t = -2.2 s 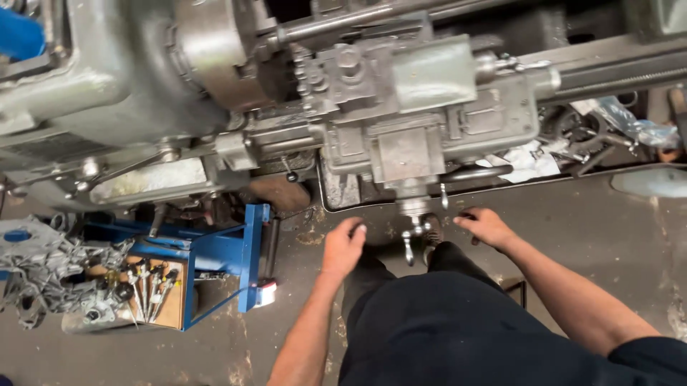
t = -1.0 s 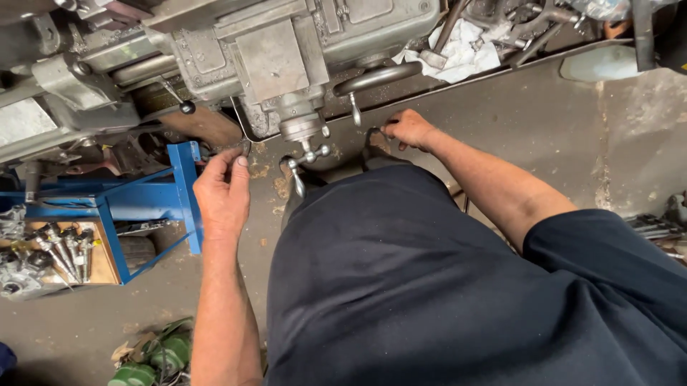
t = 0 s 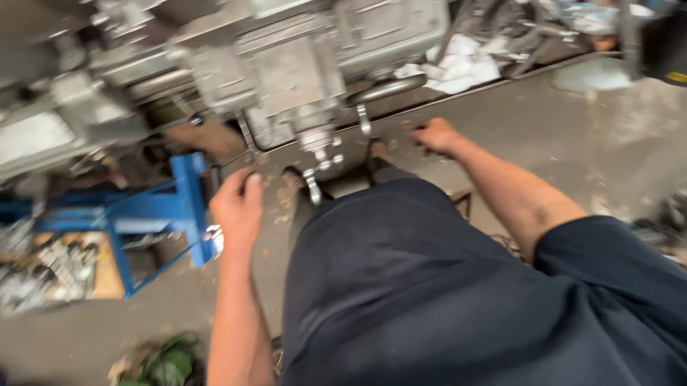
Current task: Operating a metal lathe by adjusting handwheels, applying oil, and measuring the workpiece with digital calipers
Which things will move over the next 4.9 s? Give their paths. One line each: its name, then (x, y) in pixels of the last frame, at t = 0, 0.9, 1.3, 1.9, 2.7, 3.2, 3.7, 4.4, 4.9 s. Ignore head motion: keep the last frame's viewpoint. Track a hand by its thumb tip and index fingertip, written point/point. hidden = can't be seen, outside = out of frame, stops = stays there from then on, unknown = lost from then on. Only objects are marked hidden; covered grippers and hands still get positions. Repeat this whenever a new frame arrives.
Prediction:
large carriage handwheel: (386, 90) (386, 90) (386, 90) (393, 85) (400, 91) (407, 88) (416, 90) (437, 77) (447, 82)
small metal spanner: (236, 159) hidden hidden hidden (261, 199) (259, 197) (261, 193) (269, 183) (268, 184)
left hand: (256, 174)/(256, 167) (319, 170)/(314, 158) (350, 140)/(351, 140) (348, 136)/(345, 140) (268, 198)/(264, 195) (266, 198)/(261, 195) (270, 192)/(268, 188) (277, 185)/(272, 180) (277, 182)/(273, 177)
right hand: (413, 138)/(417, 137) (385, 144)/(391, 137) (373, 134)/(382, 122) (367, 127)/(376, 118) (416, 102)/(426, 121) (424, 109)/(427, 120) (411, 117)/(407, 116) (450, 100)/(451, 119) (432, 112)/(434, 120)

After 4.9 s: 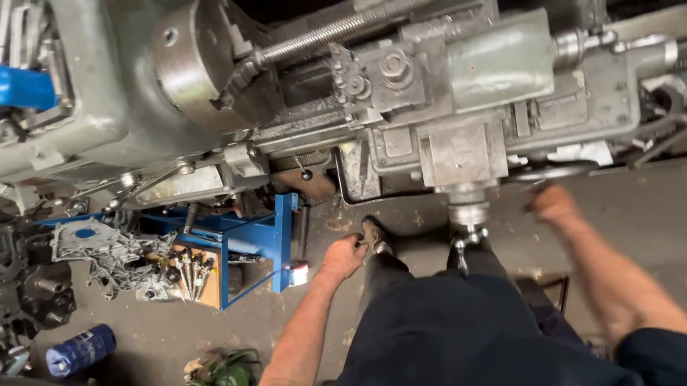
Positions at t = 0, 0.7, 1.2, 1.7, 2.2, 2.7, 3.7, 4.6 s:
large carriage handwheel: (550, 173) (570, 166) (574, 168) (584, 163) (600, 162) (628, 160) (645, 157) outside
small metal spanner: (359, 243) (366, 238) (372, 237) (377, 234) (378, 237) (383, 236) (384, 233) (389, 233)
left hand: (367, 244)/(363, 237) (371, 243)/(365, 238) (379, 239)/(374, 233) (382, 241)/(377, 236) (388, 243)/(382, 235) (390, 241)/(383, 234) stops
right hand: (530, 197)/(532, 204) (581, 190)/(579, 200) (552, 200)/(555, 198) (530, 188)/(540, 208) (552, 192)/(554, 203) (596, 190)/(594, 212) (639, 182)/(634, 203) (625, 184)/(622, 207)

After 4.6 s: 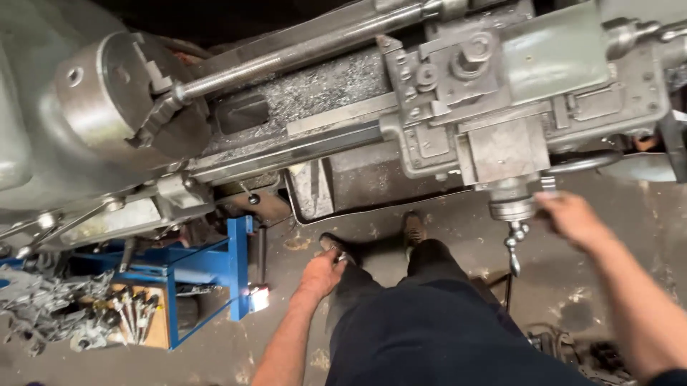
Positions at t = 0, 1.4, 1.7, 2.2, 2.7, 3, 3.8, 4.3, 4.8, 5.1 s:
large carriage handwheel: (580, 164) (592, 171) (596, 164) (605, 166) (619, 158) (618, 158) (612, 162) stops
small metal spanner: (339, 257) (355, 253) (356, 261) (354, 257) (354, 256) (346, 262) hidden hidden hidden hidden
left hand: (343, 263)/(338, 257) (362, 255)/(356, 251) (365, 261)/(357, 257) (362, 259)/(354, 256) (364, 257)/(356, 252) (356, 265)/(348, 261) (306, 236)/(292, 235) (268, 208)/(267, 212) (260, 198)/(258, 201) (244, 198)/(243, 205)
right hand: (537, 194)/(538, 214) (595, 195)/(600, 196) (543, 209)/(540, 219) (549, 210)/(551, 208) (600, 190)/(601, 217) (632, 176)/(632, 189) (622, 226)/(639, 234) (524, 357)/(520, 347) (494, 344)/(507, 346) (562, 326)/(554, 318)

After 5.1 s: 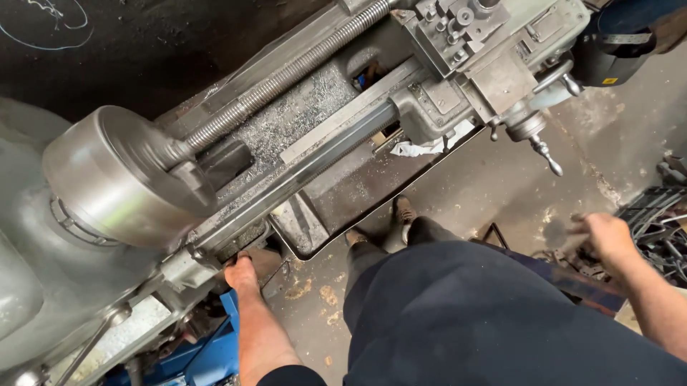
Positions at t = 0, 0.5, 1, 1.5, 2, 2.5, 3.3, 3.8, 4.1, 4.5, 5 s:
small metal spanner: hidden hidden (267, 295) (276, 282) (284, 277) (275, 289) (330, 276) (341, 295) (340, 293) (339, 291) (344, 298)
left hand: (244, 253)/(243, 262) (251, 264)/(240, 270) (279, 292)/(268, 300) (287, 279)/(271, 281) (285, 287)/(268, 293) (287, 281)/(274, 287) (344, 273)/(331, 276) (353, 292)/(342, 296) (350, 289)/(339, 292) (352, 287)/(341, 288) (356, 292)/(345, 295)
right hand: (583, 221)/(570, 220) (549, 152)/(558, 141) (524, 155)/(536, 158) (532, 155)/(537, 157) (532, 154)/(537, 158) (577, 125)/(579, 128) (489, 136)/(482, 140) (496, 148)/(493, 153) (514, 143)/(515, 151) (584, 79)/(591, 74) (538, 99)/(571, 75)

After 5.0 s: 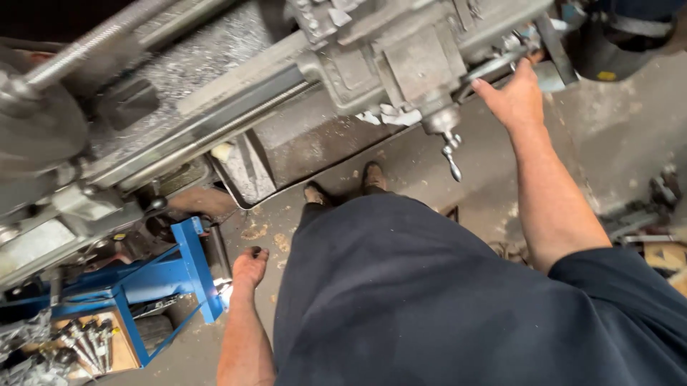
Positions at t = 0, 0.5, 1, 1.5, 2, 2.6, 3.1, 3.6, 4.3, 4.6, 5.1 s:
small metal spanner: (255, 252) (258, 245) (253, 249) (257, 245) (260, 242) (265, 245) (267, 243) (267, 244) (264, 240) (264, 241) (252, 244)
left hand: (266, 249)/(260, 249) (268, 243)/(263, 244) (264, 247)/(257, 246) (266, 245)/(262, 244) (270, 241)/(264, 239) (277, 243)/(271, 245) (278, 243)/(272, 243) (278, 243)/(272, 244) (277, 240)/(271, 241) (277, 239)/(270, 240) (259, 240)/(256, 243)
right hand: (477, 84)/(524, 62) (490, 68)/(527, 55) (477, 71)/(519, 54) (479, 110)/(498, 131) (481, 196)/(492, 209) (468, 204)/(473, 211) (462, 201)/(467, 206) stops

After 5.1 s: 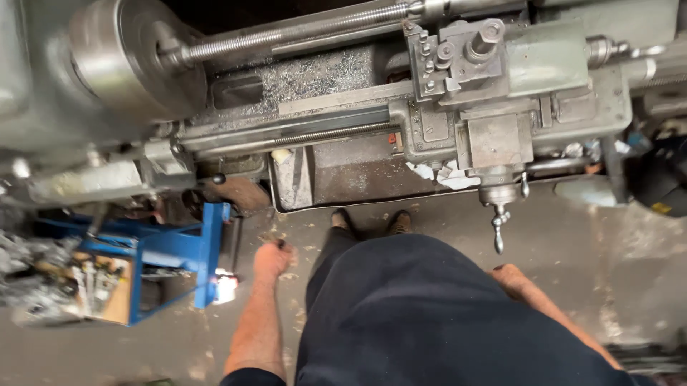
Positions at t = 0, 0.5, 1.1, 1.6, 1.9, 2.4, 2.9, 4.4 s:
lever with black ball knob: (218, 179) (218, 179) (231, 175) stops
left hand: (290, 243)/(285, 245) (218, 196)/(213, 198) (238, 174)/(231, 173) (237, 174)/(232, 170) (237, 177)/(233, 171) stops
right hand: (485, 272)/(487, 279) (431, 270)/(441, 275) (391, 309)/(397, 318) (388, 304)/(394, 312) (384, 292)/(390, 300) (388, 298)/(395, 307) (392, 295)/(395, 301) (389, 292)/(392, 299)

